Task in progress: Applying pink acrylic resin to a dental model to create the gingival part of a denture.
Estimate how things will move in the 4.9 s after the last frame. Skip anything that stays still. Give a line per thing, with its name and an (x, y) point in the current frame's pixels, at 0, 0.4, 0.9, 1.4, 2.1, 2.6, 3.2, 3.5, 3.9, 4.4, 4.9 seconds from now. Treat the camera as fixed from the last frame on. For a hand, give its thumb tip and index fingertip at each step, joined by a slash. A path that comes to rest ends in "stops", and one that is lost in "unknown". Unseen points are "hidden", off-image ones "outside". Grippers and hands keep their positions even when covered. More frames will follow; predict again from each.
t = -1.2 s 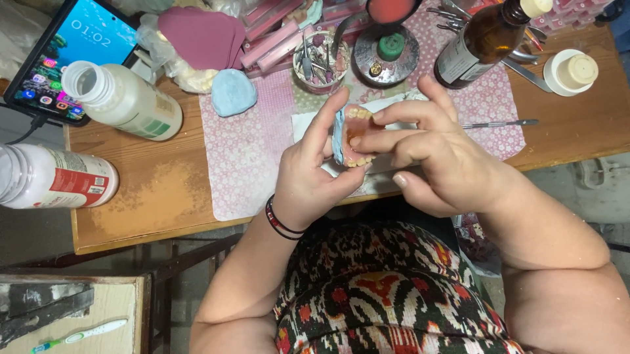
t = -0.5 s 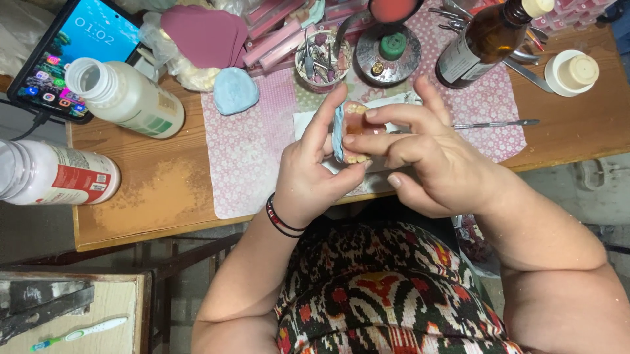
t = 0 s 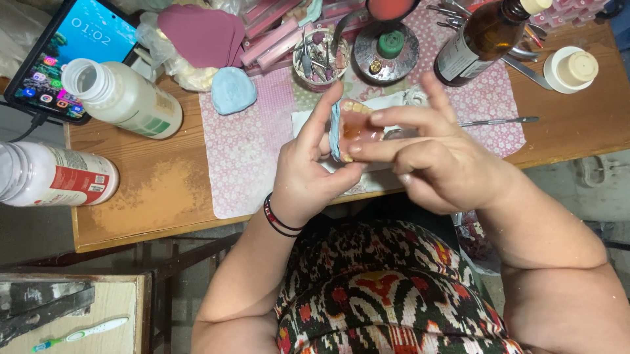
left hand: (359, 161)/(335, 84) (354, 161)/(336, 85) (358, 159)/(335, 83) (359, 161)/(336, 85) (356, 158)/(335, 84) (359, 160)/(338, 85) (355, 165)/(343, 87) (356, 167)/(347, 88) (358, 166)/(345, 88) stops
right hand: (404, 160)/(403, 173) (413, 156)/(412, 169) (402, 157)/(403, 168) (391, 158)/(393, 164) (424, 148)/(420, 156) (430, 148)/(430, 142) (468, 127)/(477, 134) (434, 153)/(436, 155) (427, 166)/(426, 161) (426, 159)/(429, 169) (412, 176)/(412, 175)

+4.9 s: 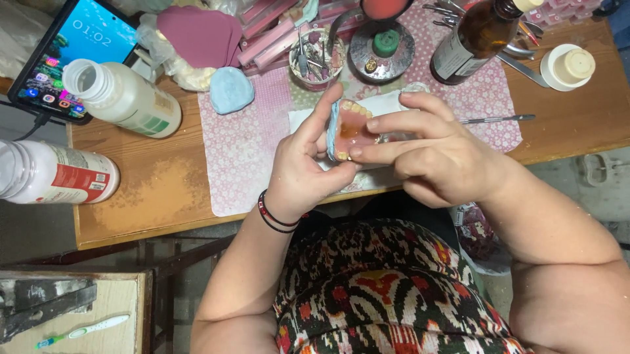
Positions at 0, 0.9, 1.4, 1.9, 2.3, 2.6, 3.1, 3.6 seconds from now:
right hand: (407, 174)/(407, 172) (415, 164)/(416, 175) (423, 153)/(428, 161) (431, 153)/(435, 157) (418, 164)/(422, 165) (416, 173)/(420, 171) (386, 163)/(387, 167) (398, 169)/(406, 174)

